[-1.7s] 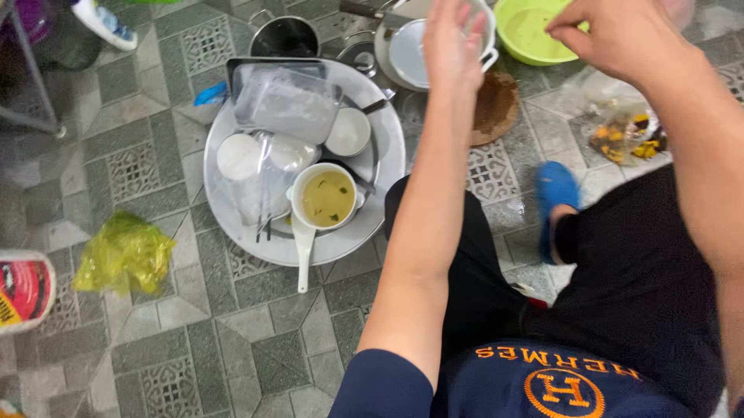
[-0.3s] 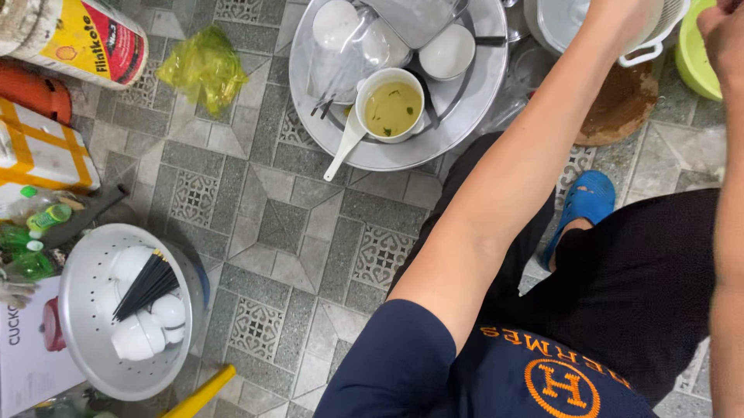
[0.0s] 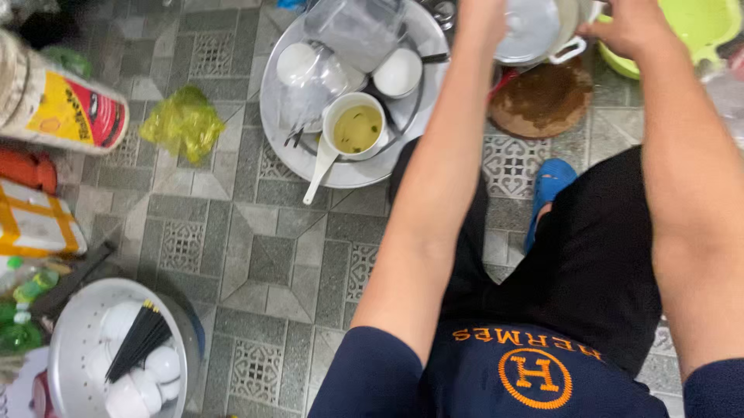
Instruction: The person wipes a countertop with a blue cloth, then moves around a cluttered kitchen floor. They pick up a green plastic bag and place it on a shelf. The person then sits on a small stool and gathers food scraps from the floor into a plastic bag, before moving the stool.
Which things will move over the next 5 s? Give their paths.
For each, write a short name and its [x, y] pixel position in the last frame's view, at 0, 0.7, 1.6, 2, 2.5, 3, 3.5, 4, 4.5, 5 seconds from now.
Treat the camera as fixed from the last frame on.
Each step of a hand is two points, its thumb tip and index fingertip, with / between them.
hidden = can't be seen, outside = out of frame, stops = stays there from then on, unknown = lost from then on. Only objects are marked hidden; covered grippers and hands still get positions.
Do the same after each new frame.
red and white plastic stool: [438, 256] [438, 256] [438, 256] [438, 256] [438, 256] [438, 256] [438, 256] [438, 256] [438, 256] [463, 280]
left hand: outside outside [298, 50]/[291, 31] [322, 54]/[318, 39] [337, 68]/[331, 55] [450, 130]/[457, 117] [460, 118]/[459, 97] [471, 87]/[472, 59] [481, 134]/[487, 113] [480, 250]/[494, 218]
right hand: [582, 38]/[590, 5] [482, 55]/[481, 46] [360, 127]/[358, 129] [332, 124]/[334, 123] [362, 116]/[352, 107] [515, 34]/[512, 30] [553, 29]/[557, 19] [583, 11]/outside [531, 41]/[523, 4] [504, 73]/[492, 40]

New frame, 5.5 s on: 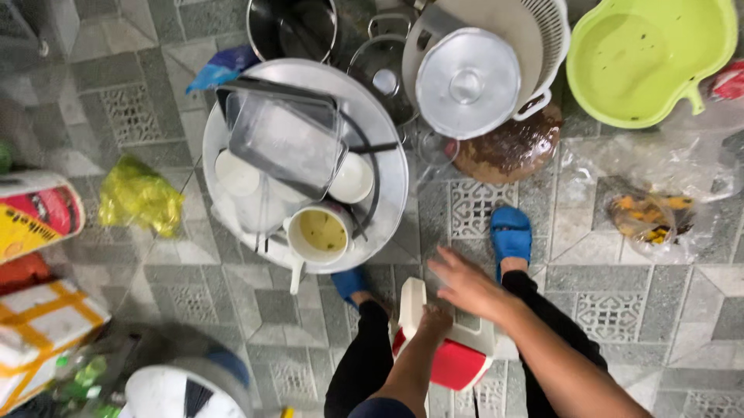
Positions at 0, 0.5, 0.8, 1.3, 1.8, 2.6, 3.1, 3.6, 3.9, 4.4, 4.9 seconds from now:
red and white plastic stool: [445, 340] [438, 340] [436, 352] outside outside outside outside outside outside outside outside
left hand: [443, 342]/[453, 317] [445, 380]/[432, 332] outside/[396, 362] outside outside outside outside outside outside outside outside
right hand: [442, 293]/[433, 262] [480, 297]/[472, 286] [526, 271]/[508, 259] outside outside outside outside outside outside outside outside

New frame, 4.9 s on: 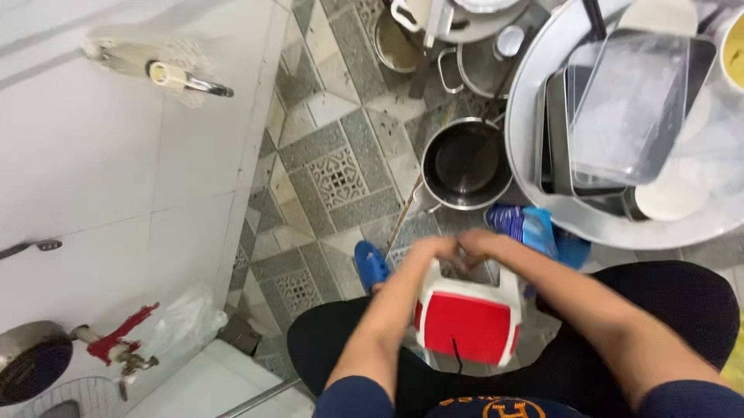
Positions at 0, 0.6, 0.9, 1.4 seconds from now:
left hand: [458, 273]/[455, 262] [438, 130]/[399, 97] [411, 163]/[367, 135] [379, 213]/[324, 186]
right hand: [472, 270]/[458, 241] [462, 175]/[460, 137] [481, 207]/[482, 202] [512, 222]/[509, 210]

